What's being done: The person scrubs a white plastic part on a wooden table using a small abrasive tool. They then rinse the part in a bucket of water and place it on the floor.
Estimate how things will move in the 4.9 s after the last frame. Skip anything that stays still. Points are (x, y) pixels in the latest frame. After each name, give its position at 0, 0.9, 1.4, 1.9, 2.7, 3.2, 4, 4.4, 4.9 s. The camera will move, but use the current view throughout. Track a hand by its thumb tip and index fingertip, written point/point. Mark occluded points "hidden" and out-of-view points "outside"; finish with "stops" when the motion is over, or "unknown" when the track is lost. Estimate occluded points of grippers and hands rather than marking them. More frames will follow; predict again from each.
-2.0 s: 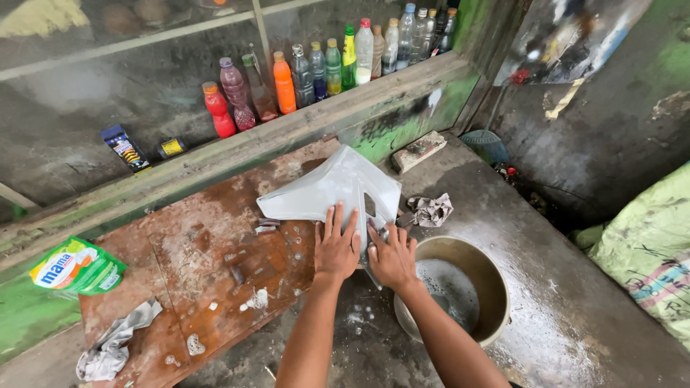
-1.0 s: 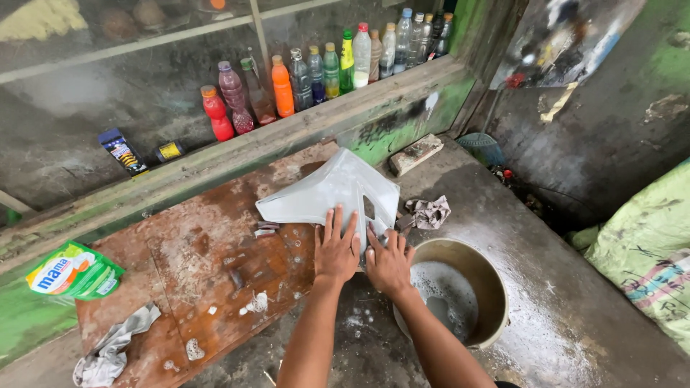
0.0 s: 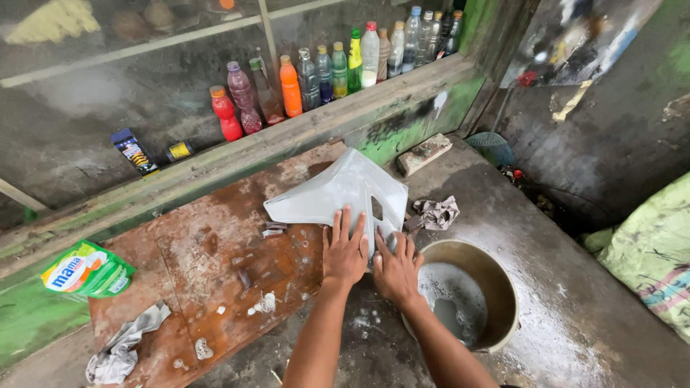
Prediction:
small folded sandpaper: (388, 239) (386, 225) (387, 232) (392, 251) (389, 238) (388, 263) (388, 232) (388, 245) (392, 267)
right hand: (376, 254)/(375, 234) (376, 237)/(375, 221) (379, 247)/(376, 229) (381, 264)/(375, 245) (380, 249)/(377, 230) (384, 265)/(384, 250) (405, 243)/(377, 225) (407, 257)/(378, 236) (407, 283)/(382, 258)

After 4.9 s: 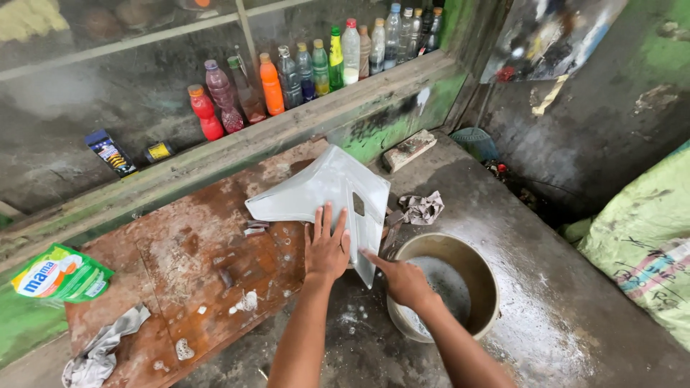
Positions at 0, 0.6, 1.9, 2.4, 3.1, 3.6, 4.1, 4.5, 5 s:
small folded sandpaper: (374, 260) (386, 273) (362, 255) (360, 260) (359, 246) (359, 263) (359, 264) (363, 260) (361, 257)
left hand: (345, 232)/(344, 209) (356, 247)/(341, 211) (345, 233)/(344, 213) stops
right hand: (390, 275)/(365, 252) (385, 272)/(389, 267) (355, 268)/(367, 233) (351, 272)/(362, 242) (355, 249)/(363, 224) (361, 280)/(361, 248) (354, 271)/(361, 250) (356, 259)/(360, 245) (357, 265)/(359, 249)

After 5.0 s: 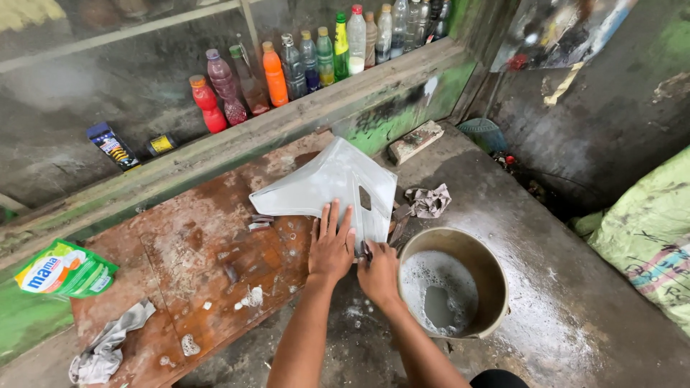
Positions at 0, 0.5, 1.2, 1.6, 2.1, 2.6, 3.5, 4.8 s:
small folded sandpaper: (365, 252) (367, 244) (368, 249) (368, 260) (370, 263) (368, 263) (364, 258) (366, 234)
left hand: (352, 230)/(349, 207) (351, 230)/(349, 207) (363, 239)/(348, 209) (358, 237)/(347, 206) (359, 236)/(349, 208) (362, 236)/(349, 208) (363, 238)/(346, 207) (345, 229)/(344, 206)
right hand: (361, 260)/(364, 244) (358, 246)/(362, 235) (359, 256)/(363, 244) (357, 271)/(361, 244) (357, 260)/(361, 251) (357, 256)/(362, 243) (355, 263)/(362, 243) (362, 254)/(364, 238)

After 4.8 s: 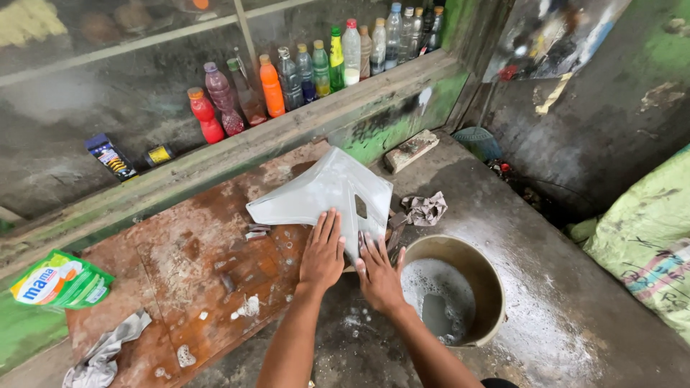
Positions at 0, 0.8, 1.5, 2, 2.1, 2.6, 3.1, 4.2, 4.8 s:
small folded sandpaper: (363, 241) (362, 237) (363, 255) (362, 239) (363, 250) (364, 227) (363, 218) (361, 212) (360, 213)
right hand: (359, 261)/(361, 245) (353, 259)/(359, 236) (351, 278)/(360, 249) (347, 262)/(357, 241) (348, 271)/(358, 248) (357, 246)/(360, 229) (353, 233)/(359, 220) (352, 222)/(356, 216) (354, 216)/(356, 214)

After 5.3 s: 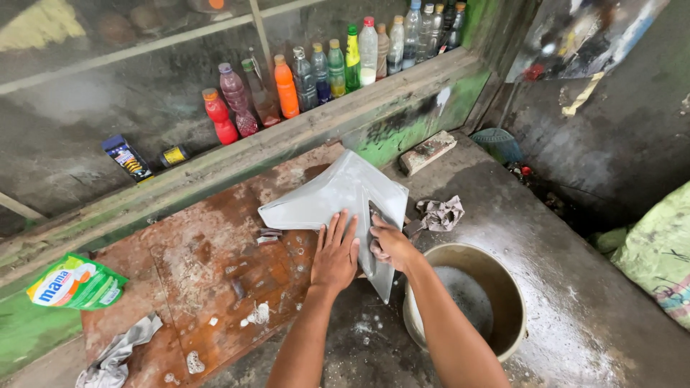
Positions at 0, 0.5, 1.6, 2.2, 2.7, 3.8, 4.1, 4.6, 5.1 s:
small folded sandpaper: (376, 234) (375, 225) (373, 217) (376, 229) (376, 244) (379, 266) (378, 246) (379, 237) (376, 231)
right hand: (373, 227)/(375, 217) (374, 224)/(374, 212) (366, 213)/(370, 207) (372, 228)/(375, 215) (373, 240)/(376, 225) (376, 260)/(369, 253) (372, 249)/(376, 229) (371, 238)/(371, 226) (372, 240)/(370, 229)

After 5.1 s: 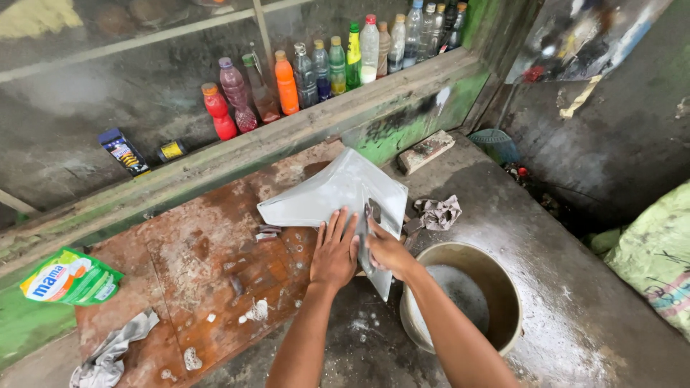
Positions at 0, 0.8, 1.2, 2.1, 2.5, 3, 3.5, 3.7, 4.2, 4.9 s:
small folded sandpaper: (371, 230) (428, 256) (394, 270) (395, 266) (394, 269) (394, 270) (407, 268) (409, 267) (412, 268) (421, 266)
left hand: (358, 237)/(356, 214) (371, 256)/(352, 215) (365, 245)/(349, 215) (367, 209)/(353, 201) (368, 228)/(350, 205) (372, 261)/(356, 220) (380, 268)/(372, 242) (389, 270)/(371, 243) (392, 305)/(381, 275) (391, 282)/(376, 271)
right hand: (368, 239)/(365, 228) (421, 252)/(422, 253) (398, 280)/(384, 254) (398, 282)/(388, 253) (397, 282)/(385, 253) (396, 285)/(386, 254) (406, 279)/(400, 251) (408, 275)/(412, 257) (415, 276)/(412, 260) (423, 274)/(420, 265)

